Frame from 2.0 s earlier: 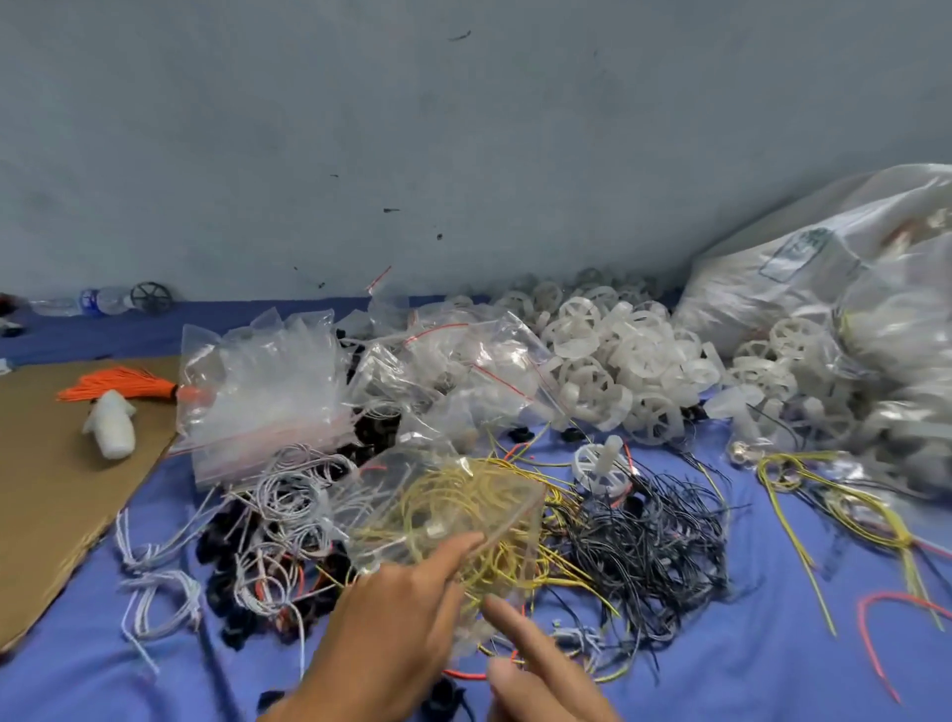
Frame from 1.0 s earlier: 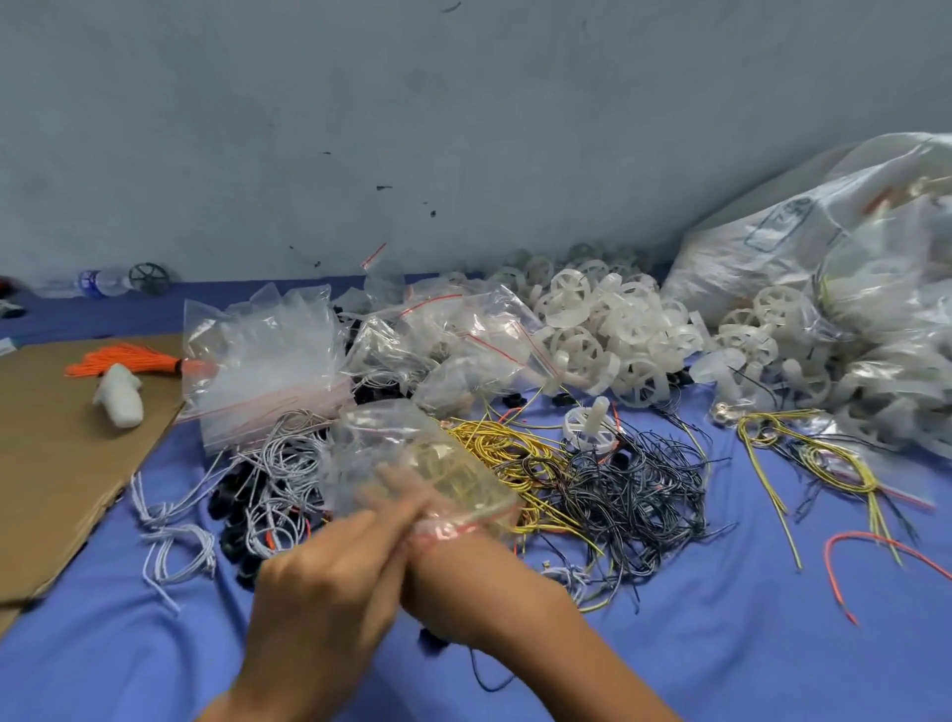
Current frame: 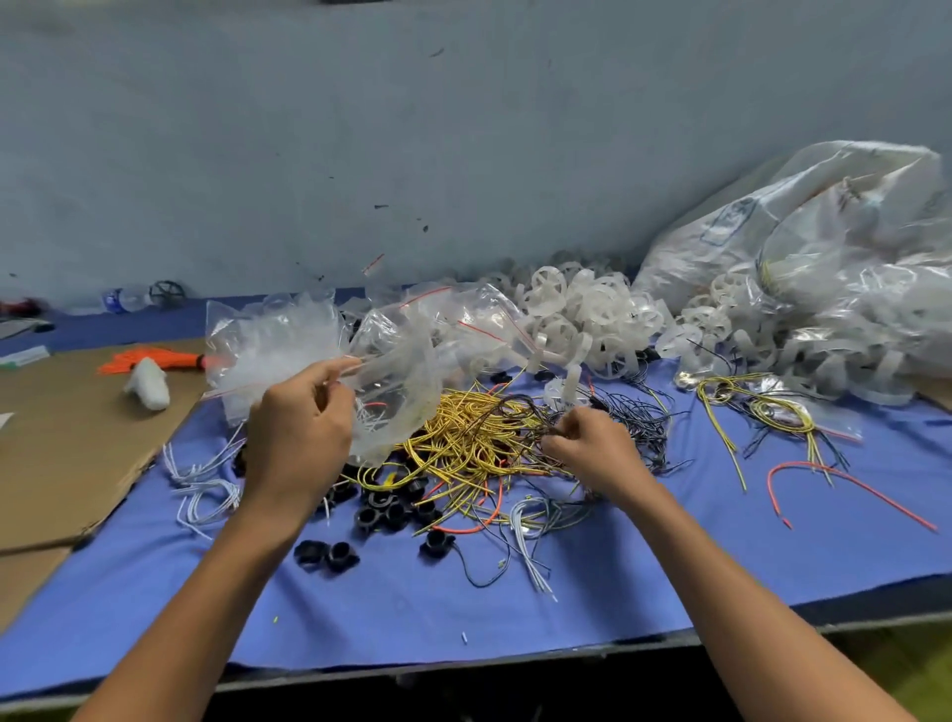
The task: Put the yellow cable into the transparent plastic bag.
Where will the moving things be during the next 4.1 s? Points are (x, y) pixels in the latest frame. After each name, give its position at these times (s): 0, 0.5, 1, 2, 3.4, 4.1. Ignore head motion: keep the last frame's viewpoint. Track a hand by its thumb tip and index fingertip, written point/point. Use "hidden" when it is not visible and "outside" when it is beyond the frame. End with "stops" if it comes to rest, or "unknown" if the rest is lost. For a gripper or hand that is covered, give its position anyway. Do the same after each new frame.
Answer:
clear zip bag with red strip: (390, 399) (417, 399) (422, 404) (452, 428) (338, 454) (334, 454)
black cable: (533, 417) (577, 368) (551, 360) hidden hidden hidden
left hand: (335, 382)/(358, 359) (386, 383)/(393, 374) (408, 406)/(411, 386) (401, 421)/(420, 388) (364, 496)/(369, 466) (356, 488)/(357, 461)
right hand: (546, 439)/(560, 443) (612, 343)/(602, 351) (574, 369)/(577, 343) (408, 451)/(399, 442) (476, 509)/(487, 499) (453, 450)/(445, 438)

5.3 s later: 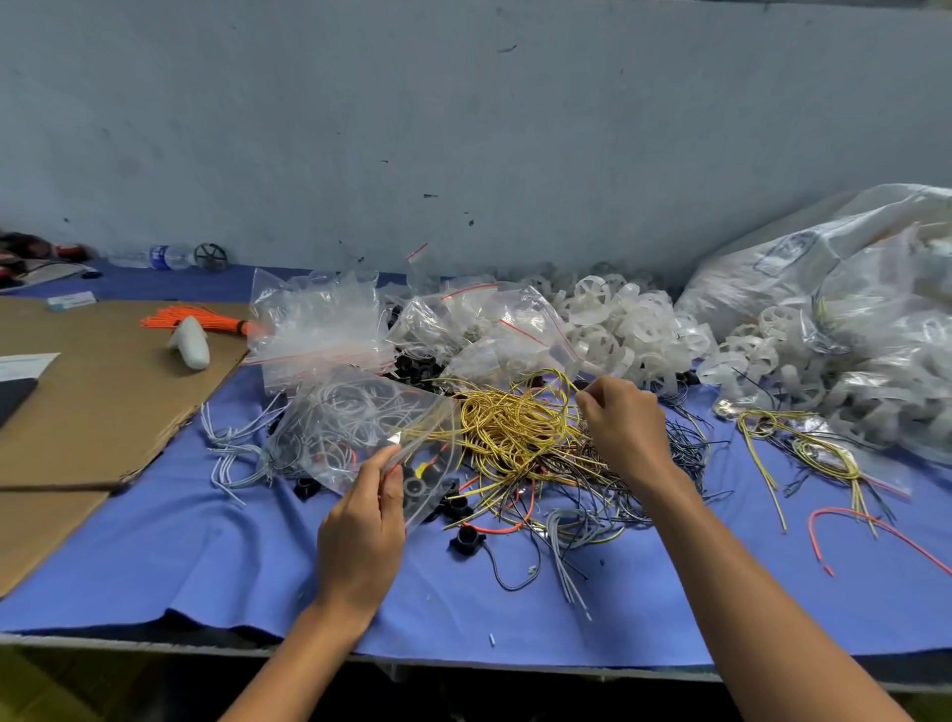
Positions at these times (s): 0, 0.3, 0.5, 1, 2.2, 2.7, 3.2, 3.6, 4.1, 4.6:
clear zip bag with red strip: (372, 439) (376, 437) (370, 434) (381, 433) (412, 471) (412, 471) (412, 471) (414, 451) (399, 456) (429, 430)
yellow cable: (553, 395) (567, 357) (550, 434) (438, 433) (452, 506) (452, 506) (452, 506) (452, 506) (451, 496) (466, 428)
coiled white cable: hidden hidden hidden hidden (327, 363) (293, 249) (538, 528) (486, 530) (400, 474) (406, 436)
left hand: (395, 473)/(396, 449) (393, 465)/(394, 440) (392, 446)/(392, 421) (427, 476)/(434, 443) (296, 350)/(294, 354) (273, 230)/(291, 244) (541, 526)/(537, 516) (441, 491)/(447, 464) (429, 482)/(441, 457) (385, 379)/(411, 379)
right hand: (581, 388)/(588, 404) (614, 370)/(606, 383) (585, 435)/(582, 448) (424, 477)/(410, 501) (494, 544)/(481, 536) (497, 544)/(488, 529) (530, 548)/(510, 552) (503, 529)/(492, 541) (450, 508)/(427, 498) (617, 526)/(597, 513)

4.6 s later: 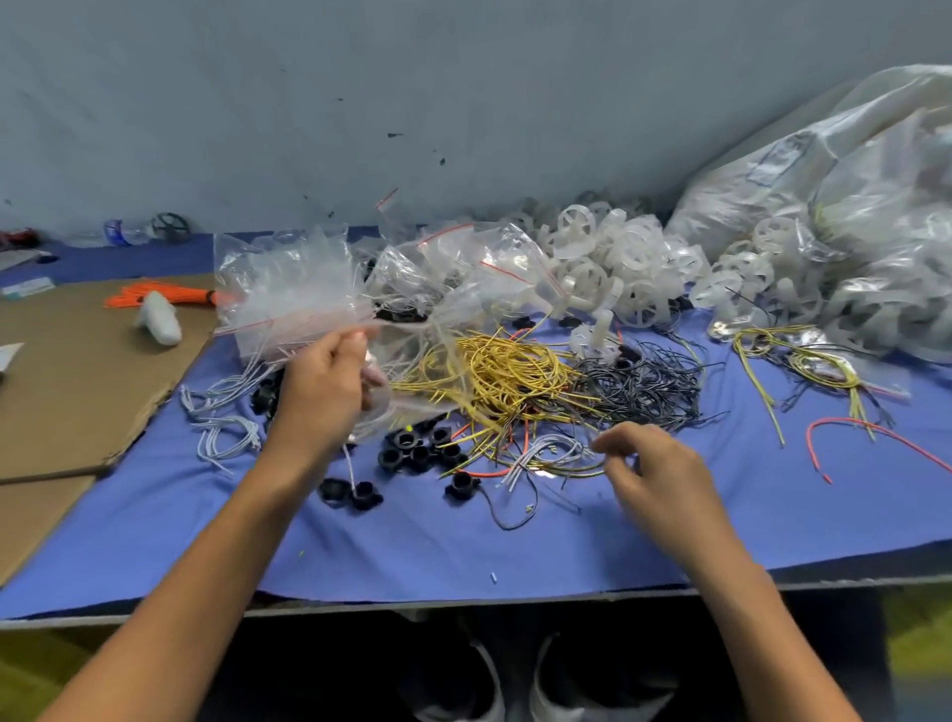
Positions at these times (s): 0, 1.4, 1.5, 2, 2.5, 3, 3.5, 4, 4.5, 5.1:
clear zip bag with red strip: (402, 380) (340, 349) (316, 314) (279, 290) (334, 341) (380, 309) (392, 293) (391, 310) (395, 326) (373, 352)
yellow cable: (439, 372) (396, 341) (356, 307) (340, 344) (327, 338) (373, 285) (380, 266) hidden hidden hidden
coiled white cable: (384, 390) (340, 377) (324, 356) (319, 374) (361, 358) (380, 338) (387, 326) (386, 337) hidden hidden
white plastic wheel part: (595, 341) (595, 341) (595, 341) (595, 341) (595, 341) (595, 341) (595, 341) (595, 341) (587, 282) (443, 257)
left hand: (353, 332)/(382, 330) (329, 273)/(341, 262) (285, 215)/(287, 211) (211, 154)/(221, 170) (305, 288)/(301, 300) (333, 272)/(328, 276) (348, 262)/(348, 277) (362, 285)/(361, 296) (374, 308)/(371, 319) (366, 287)/(366, 309)
right hand: (610, 457)/(589, 447) (398, 290)/(392, 294) (381, 223)/(378, 242) (344, 150)/(333, 160) (559, 219)/(549, 214) (589, 308)/(596, 313) (586, 301)/(599, 314) (606, 286)/(610, 274) (606, 273)/(612, 251) (448, 312)/(475, 281)

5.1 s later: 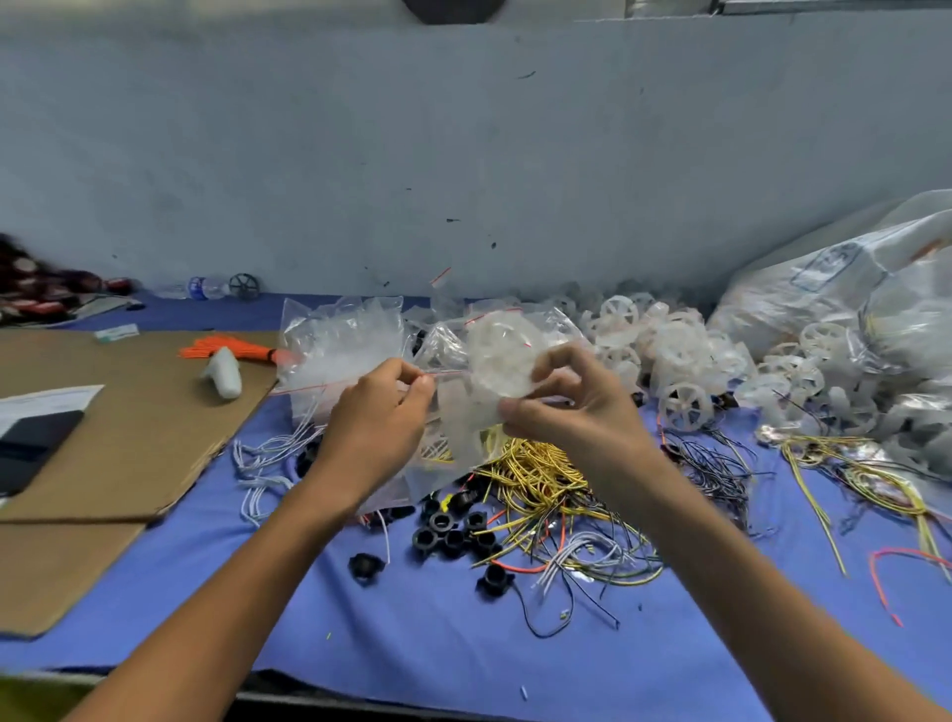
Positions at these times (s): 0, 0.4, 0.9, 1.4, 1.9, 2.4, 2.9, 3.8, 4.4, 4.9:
clear zip bag with red strip: (431, 444) (411, 431) (403, 436) (405, 424) (407, 430) (373, 459) (391, 470) (552, 510) (607, 502) (622, 527)
white plastic wheel part: (503, 357) (481, 334) (396, 466) (397, 456) (392, 464) (361, 474) (429, 497) (586, 548) (611, 566) (615, 577)
small zip bag of metal parts: (528, 367) (528, 367) (528, 367) (528, 367) (531, 286) (432, 357) (409, 455) (518, 516) (563, 514) (577, 516)
left hand: (426, 374)/(423, 394) (401, 354)/(404, 371) (396, 352)/(402, 359) (384, 348)/(391, 353) (396, 356)/(393, 367) (388, 347)/(385, 365) (409, 388)/(413, 393) (462, 483)/(448, 489) (517, 413)/(523, 401) (535, 410)/(538, 411)
right hand: (505, 410)/(533, 384) (491, 355)/(517, 348) (466, 414)/(461, 380) (549, 386)/(536, 381) (549, 253)/(529, 252) (465, 318)/(435, 304) (405, 475)/(387, 478) (574, 378)/(542, 365) (677, 335)/(672, 334) (535, 403)/(539, 403)

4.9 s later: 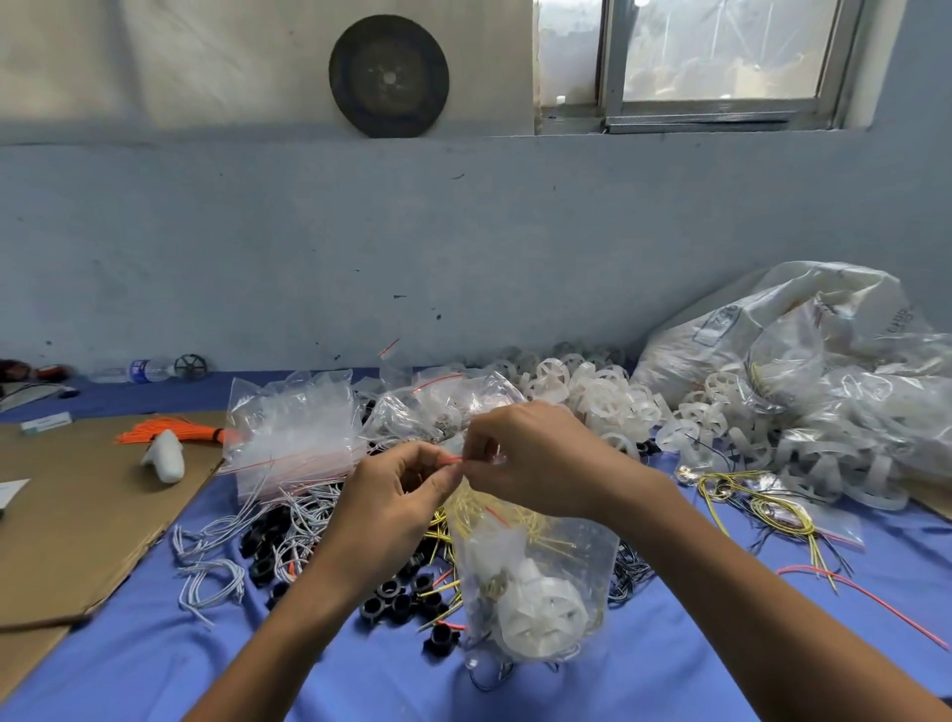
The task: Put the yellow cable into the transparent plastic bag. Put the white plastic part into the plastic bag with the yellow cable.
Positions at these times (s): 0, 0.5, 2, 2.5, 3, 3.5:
clear zip bag with red strip: (533, 563) (512, 560) (738, 464) stops
small zip bag of metal parts: (498, 558) (478, 563) hidden hidden hidden hidden
clear zip bag with red strip: hidden hidden (306, 440) (306, 440) (304, 431) (320, 461)
left hand: (460, 467)/(463, 468) (430, 478)/(430, 477) (375, 593)/(382, 588) (352, 479)/(355, 482) (292, 442)/(296, 453) (300, 453)/(293, 442)
right hand: (458, 461)/(464, 461) (579, 461)/(582, 462) (555, 582)/(543, 561) (537, 617)/(528, 598) (540, 616)/(530, 605) (538, 616)/(528, 611)

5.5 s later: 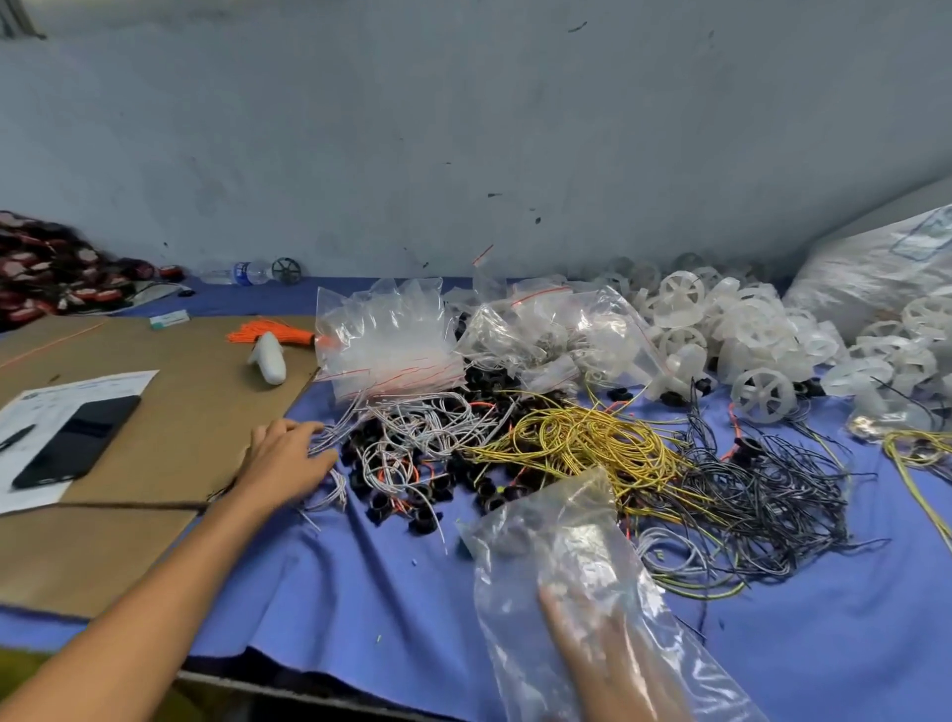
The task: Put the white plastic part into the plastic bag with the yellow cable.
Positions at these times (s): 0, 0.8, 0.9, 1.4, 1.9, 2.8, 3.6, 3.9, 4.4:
clear zip bag with red strip: (588, 603) (533, 479) (533, 479) (533, 479) (556, 487) (379, 316) (455, 473) stops
coiled white cable: (330, 439) (317, 378) (299, 350) (566, 634) (577, 597) hidden (432, 476) (430, 489) (436, 492)
yellow cable: hidden hidden hidden hidden hidden (626, 453) (674, 345) (682, 354) (770, 380)
left hand: (328, 449)/(322, 433) (295, 376)/(293, 378) (290, 347)/(297, 353) (587, 597)/(584, 616) (558, 597)/(584, 548) (301, 209)/(308, 202) (436, 465)/(433, 452) (432, 474)/(429, 463) (439, 479)/(439, 465)
right hand: (536, 638)/(531, 567) (548, 592)/(535, 604) (562, 652)/(536, 605) (594, 666)/(570, 615) (585, 569)/(569, 593) (619, 468)/(608, 460) (713, 328)/(688, 336) (716, 328)/(699, 325) (833, 299)/(813, 300)

